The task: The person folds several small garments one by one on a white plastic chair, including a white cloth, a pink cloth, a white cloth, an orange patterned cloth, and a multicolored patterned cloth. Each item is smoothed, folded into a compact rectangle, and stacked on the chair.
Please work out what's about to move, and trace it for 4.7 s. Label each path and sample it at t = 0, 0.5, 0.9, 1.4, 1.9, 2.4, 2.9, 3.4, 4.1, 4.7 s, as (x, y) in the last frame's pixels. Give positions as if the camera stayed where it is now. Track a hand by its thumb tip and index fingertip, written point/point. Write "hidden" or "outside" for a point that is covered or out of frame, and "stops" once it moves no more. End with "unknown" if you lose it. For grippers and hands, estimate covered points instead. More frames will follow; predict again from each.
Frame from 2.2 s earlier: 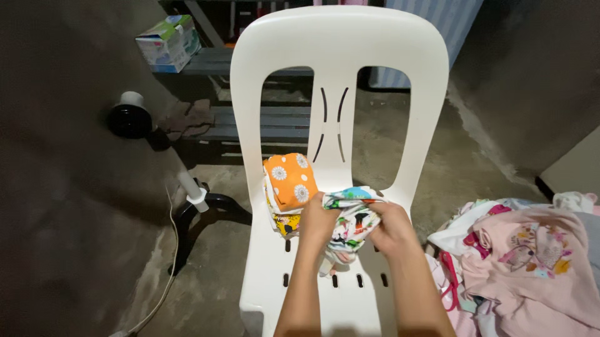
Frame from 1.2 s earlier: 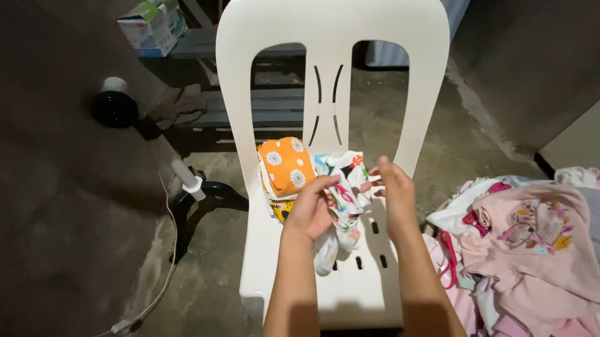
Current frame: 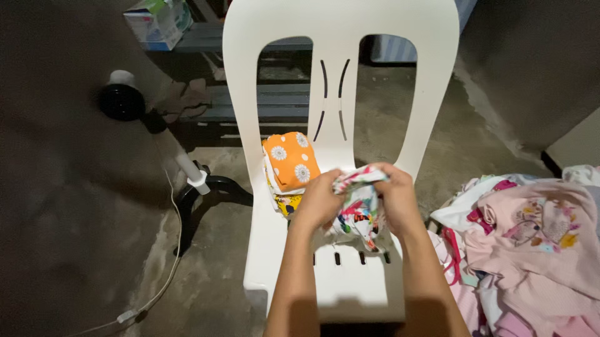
white pants with multicolored dinosaur print: (358, 206) (357, 216) (355, 205) (363, 206) (357, 204) (358, 211) (350, 193) (364, 198) (352, 211) (372, 157)
left hand: (346, 197)/(345, 185) (346, 193)/(340, 172) (336, 176)/(339, 175) (342, 189)/(341, 186) (353, 192)/(344, 170) (332, 175)/(342, 172) (329, 160)/(347, 157) (316, 176)/(319, 184) (367, 134)/(365, 123) (331, 113)/(336, 105)
right hand: (371, 181)/(365, 166) (364, 188)/(356, 182) (363, 187)/(361, 175) (389, 178)/(386, 174) (367, 177)/(363, 177) (361, 187)/(355, 181) (375, 170)/(369, 167) (452, 150)/(445, 151) (370, 170)/(362, 177) (450, 120)/(443, 113)

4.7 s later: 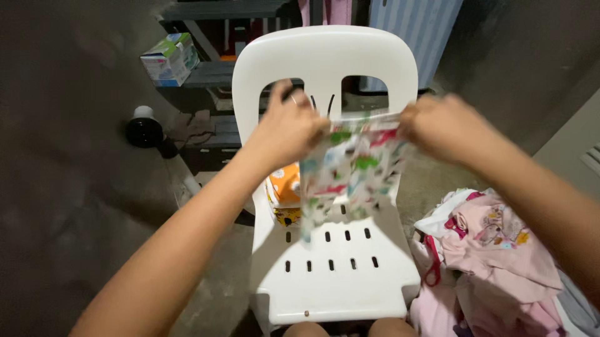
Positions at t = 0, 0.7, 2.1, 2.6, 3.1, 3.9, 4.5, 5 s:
white pants with multicolored dinosaur print: (352, 168) (363, 163) (402, 172) (361, 205) (371, 169) (354, 229) (350, 225) (356, 239)
left hand: (318, 136)/(321, 130) (326, 106)/(315, 104) (367, 151)/(379, 142) (376, 157)/(359, 149) (360, 124)/(367, 105) (354, 252)/(351, 234) (340, 259)/(340, 242) (347, 272)/(341, 259)
right hand: (410, 138)/(406, 134) (423, 105)/(425, 105) (391, 120)/(412, 123) (393, 153)/(403, 148) (392, 121)/(398, 99) (374, 250)/(369, 244) (366, 262)/(365, 239) (386, 259)/(382, 251)

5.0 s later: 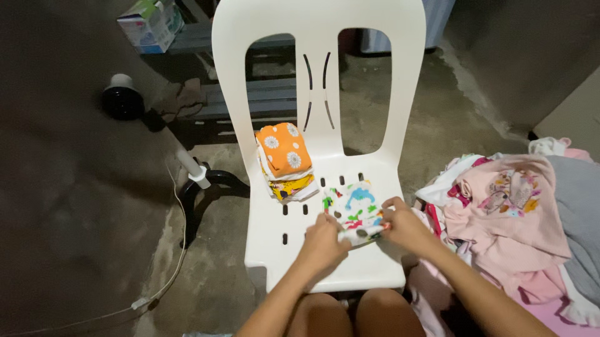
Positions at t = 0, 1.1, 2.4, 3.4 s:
white pants with multicolored dinosaur print: (354, 212) (344, 195) (282, 129) (270, 133)
left hand: (345, 245)/(338, 232) (351, 214)/(347, 190) (276, 122)/(239, 92) (285, 153)/(276, 129)
right hand: (386, 230)/(381, 223) (344, 209)/(349, 192) (296, 124)/(296, 119) (289, 144)/(291, 130)

